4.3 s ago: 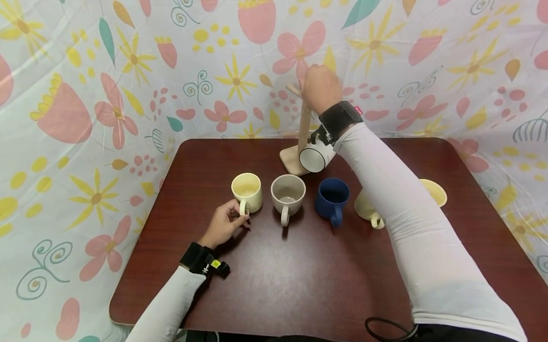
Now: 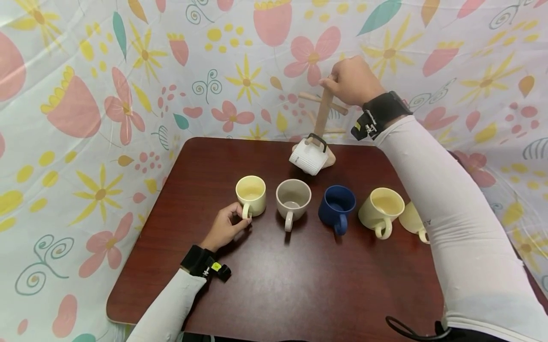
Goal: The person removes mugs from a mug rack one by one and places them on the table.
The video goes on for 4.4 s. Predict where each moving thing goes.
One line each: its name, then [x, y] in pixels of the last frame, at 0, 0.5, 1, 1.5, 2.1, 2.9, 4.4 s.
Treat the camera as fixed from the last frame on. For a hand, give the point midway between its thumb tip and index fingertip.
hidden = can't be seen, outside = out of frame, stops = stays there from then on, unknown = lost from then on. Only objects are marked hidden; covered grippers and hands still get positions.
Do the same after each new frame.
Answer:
wooden mug rack: [321, 123] [322, 125] [321, 126] [324, 129] [324, 130] [325, 133] [331, 135]
left hand: [256, 221] [256, 221] [255, 221] [255, 221] [255, 221] [255, 221] [249, 211]
right hand: [338, 85] [339, 84] [339, 85] [341, 82] [342, 82] [346, 82] [355, 88]

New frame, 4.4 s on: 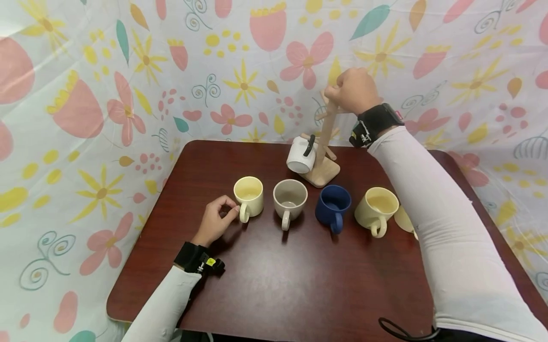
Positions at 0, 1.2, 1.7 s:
left hand: [246, 210] [250, 157] [276, 138]

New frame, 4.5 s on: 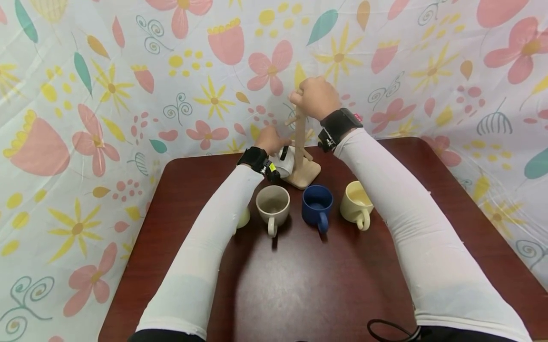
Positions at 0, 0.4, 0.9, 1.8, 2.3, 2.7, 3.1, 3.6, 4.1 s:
white mug with black handle: [284, 161] [283, 161] [283, 161] [283, 158] [283, 157] [283, 154] [283, 152] [281, 147] [268, 144]
left hand: [295, 143] [293, 143] [289, 143] [286, 136] [287, 136] [285, 138] [283, 139] [281, 139] [267, 140]

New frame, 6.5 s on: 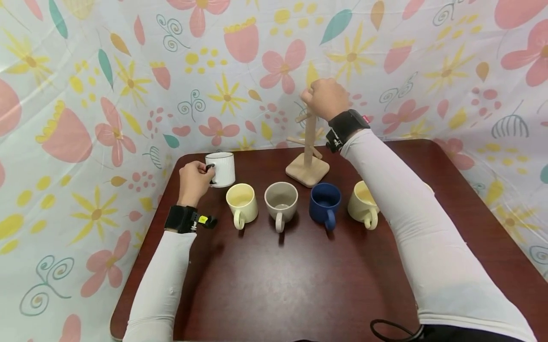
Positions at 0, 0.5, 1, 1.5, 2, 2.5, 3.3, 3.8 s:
white mug with black handle: [220, 169] [212, 176] [208, 188] [209, 193] [207, 196] [207, 197] [208, 201] [208, 202]
left hand: [219, 170] [209, 181] [206, 194] [205, 202] [202, 208] [204, 213] [207, 220] [208, 222]

